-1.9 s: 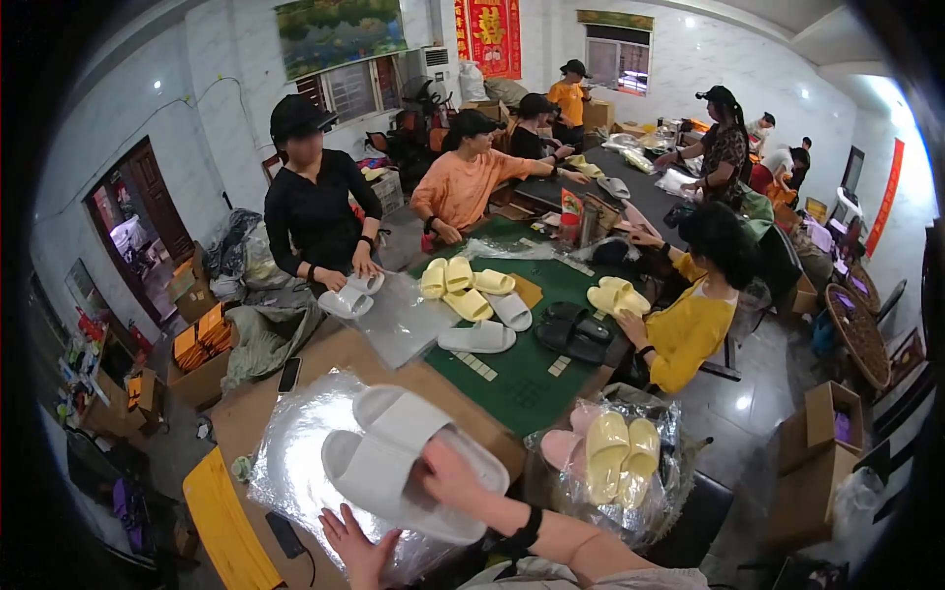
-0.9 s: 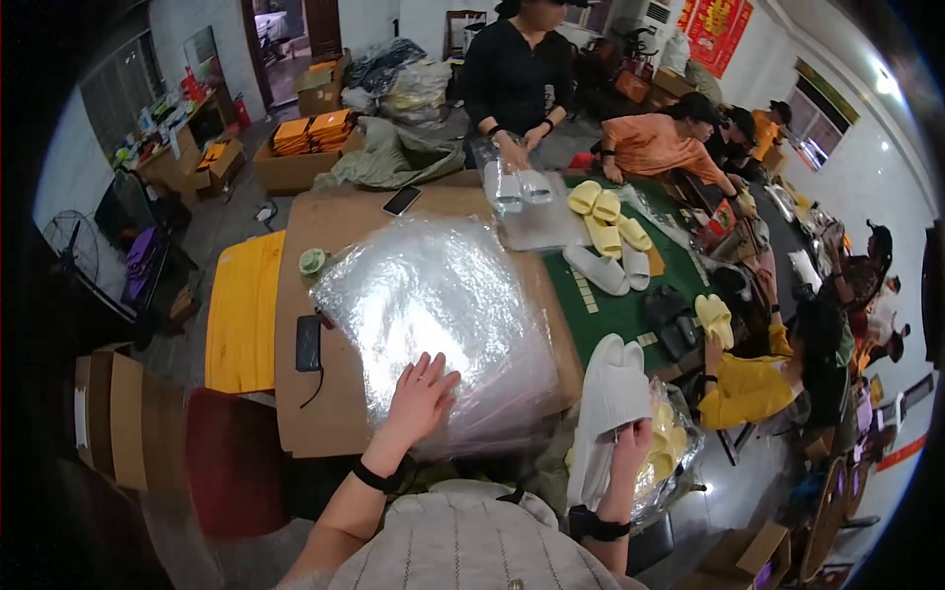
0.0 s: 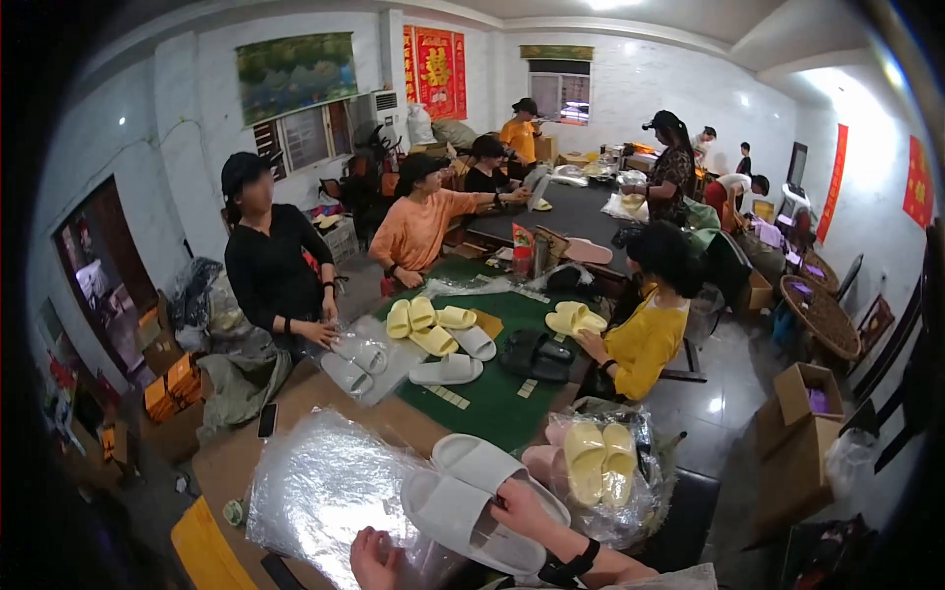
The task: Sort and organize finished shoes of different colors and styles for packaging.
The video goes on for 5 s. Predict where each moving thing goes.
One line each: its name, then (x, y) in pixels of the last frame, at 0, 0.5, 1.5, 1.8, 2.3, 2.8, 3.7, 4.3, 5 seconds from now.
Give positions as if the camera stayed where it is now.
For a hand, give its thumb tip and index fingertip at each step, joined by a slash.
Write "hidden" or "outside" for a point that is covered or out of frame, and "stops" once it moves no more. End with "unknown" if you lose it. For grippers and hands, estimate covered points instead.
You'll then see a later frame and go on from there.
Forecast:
pair of light grey slippers: (480, 501) (477, 504) (464, 525) (464, 537) (464, 548) (470, 524) (453, 523) (395, 510) (372, 488)
clear plastic bag: (340, 494) (335, 490) (338, 489) (335, 494) (333, 495) (329, 495) (333, 499) (353, 503) (359, 499)
left hand: (391, 547)/(382, 537) (384, 542)/(378, 533) (368, 528)/(366, 520) (375, 528)/(371, 518) (374, 528)/(373, 519) (394, 535)/(392, 526) (416, 536)/(411, 519) (432, 550)/(435, 537) (378, 552)/(367, 533)
right hand: (488, 506)/(494, 497) (485, 511)/(483, 495) (460, 542)/(464, 530) (460, 551)/(464, 539) (468, 555)/(468, 543) (464, 533)/(471, 523) (448, 527)/(453, 516) (429, 530)/(430, 520) (373, 497)/(380, 484)

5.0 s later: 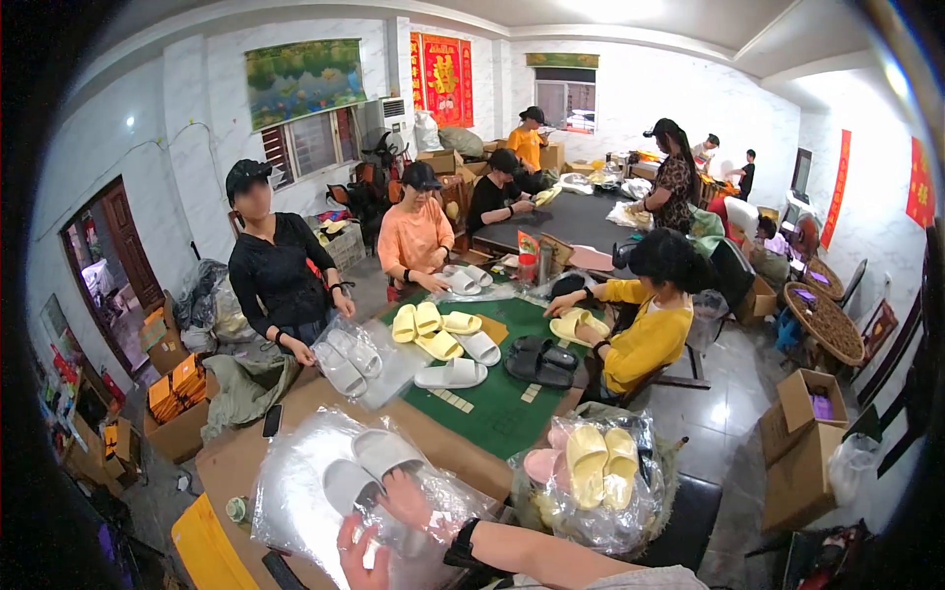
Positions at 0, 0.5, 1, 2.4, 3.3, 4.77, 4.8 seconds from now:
left hand: (382, 548)/(373, 529) (377, 536)/(347, 517) stops
right hand: (379, 496)/(386, 483) (381, 494)/(388, 484) (381, 496)/(388, 484) (390, 508)/(407, 493) stops

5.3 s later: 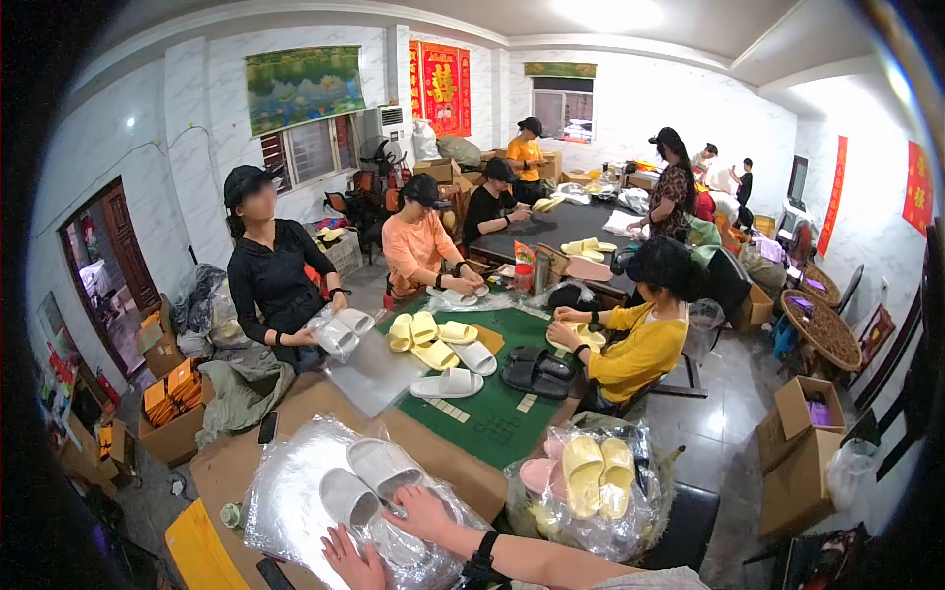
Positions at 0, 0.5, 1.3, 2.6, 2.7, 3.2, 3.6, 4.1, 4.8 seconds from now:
pair of light grey slippers: (375, 493) (376, 493) (376, 493) (379, 491) (378, 497) (379, 495) (376, 496) (399, 491) (598, 475)
clear plastic bag: (363, 497) (363, 497) (363, 497) (363, 497) (363, 497) (363, 497) (363, 505) (391, 500) (595, 485)
right hand: (385, 513)/(401, 503) (386, 513)/(401, 503) (385, 514)/(401, 504) (387, 514)/(401, 501) (389, 517)/(403, 506) (397, 503)/(404, 498) (377, 500)/(394, 490) (403, 491)/(413, 491) (607, 462)/(616, 467)

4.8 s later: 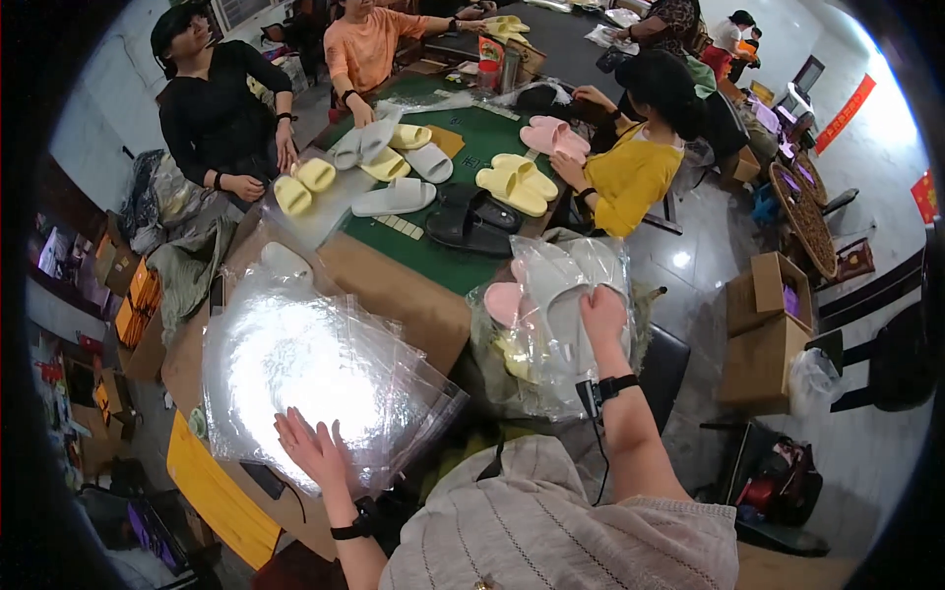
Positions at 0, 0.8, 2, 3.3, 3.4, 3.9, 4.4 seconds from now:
pair of black slippers: (472, 220) (472, 220) (471, 218) (437, 246) (426, 226) (278, 365) (287, 375)
left hand: (318, 425)/(291, 408) (316, 442)/(290, 423) (341, 451)/(308, 427) unknown
right hand: (584, 295)/(594, 303) (564, 320)/(575, 325) (478, 237)/(485, 224) (430, 254)/(437, 256) (439, 232)/(445, 235) (276, 366)/(289, 354) (344, 394)/(341, 381)

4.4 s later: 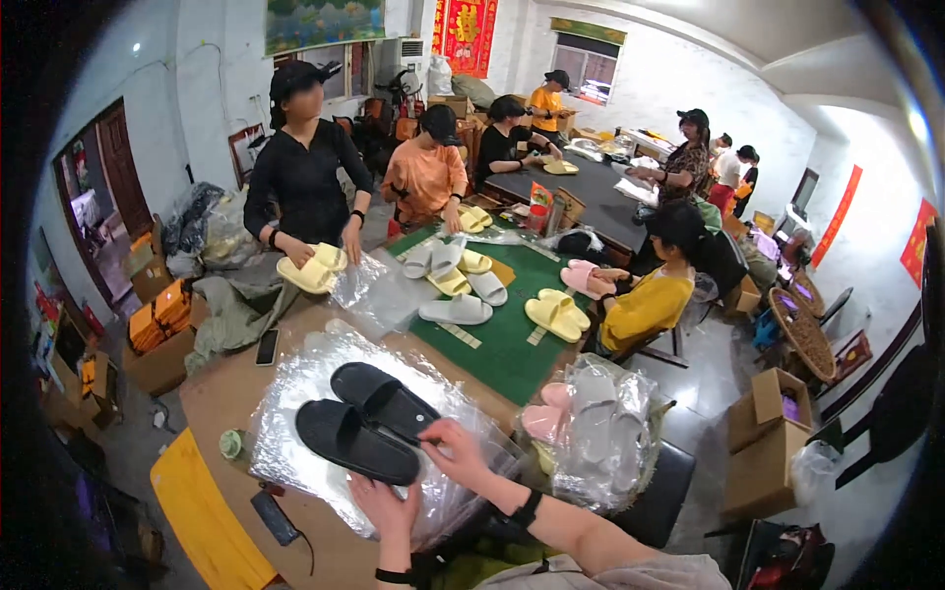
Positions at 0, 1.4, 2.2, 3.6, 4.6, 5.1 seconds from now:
pair of light grey slippers: (608, 428) (596, 416) (606, 418) (622, 403) (641, 435) (641, 435)
clear plastic bag: (608, 438) (591, 428) (605, 431) (620, 416) (640, 440) (640, 440)
pair of black slippers: (369, 422) (353, 436) stops
green woven sack: (602, 457) (581, 446) (592, 454) (582, 450) (590, 450) (592, 451)
left hand: (415, 486)/(373, 464) (538, 492)/(528, 490) (540, 501)/(531, 496) (560, 541)/(559, 531) (567, 527)/(567, 526) (571, 529)/(572, 521)
right hand: (425, 447)/(424, 436) (589, 425)/(625, 394) (585, 439)/(610, 402) (585, 431)/(607, 397) (602, 461)/(601, 433) (572, 439)/(575, 403)

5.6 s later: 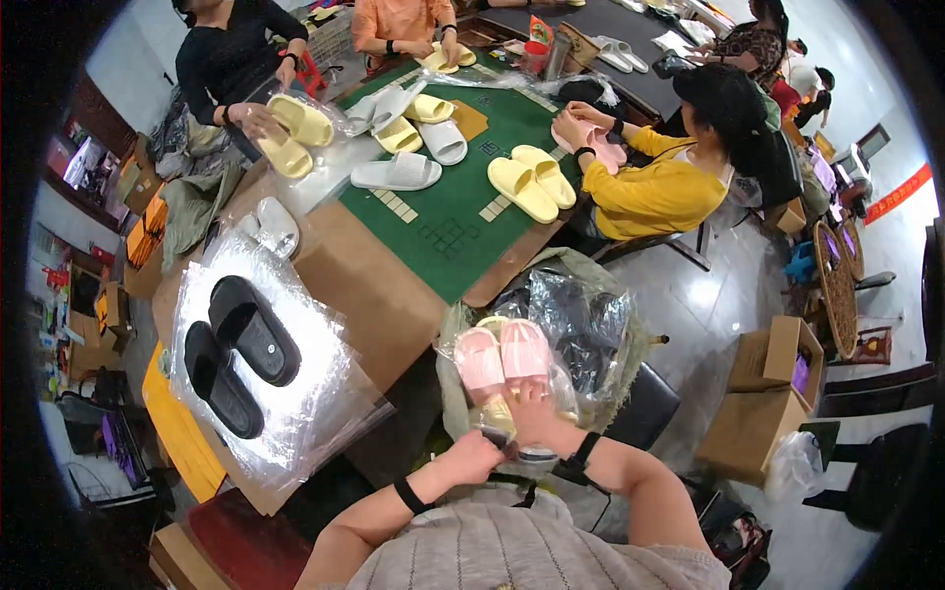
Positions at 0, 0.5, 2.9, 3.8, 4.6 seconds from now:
bagged pair of pink slippers: (503, 364) (498, 361) hidden hidden (482, 387)
left hand: (490, 464)/(494, 461) (485, 465)/(489, 460) (458, 406)/(468, 401) (478, 394)/(479, 383) (401, 366)/(399, 354)
right hand: (510, 443)/(506, 386) (477, 413)/(469, 387) (477, 358)/(470, 366) (532, 336)/(528, 332) (554, 364)/(555, 369)

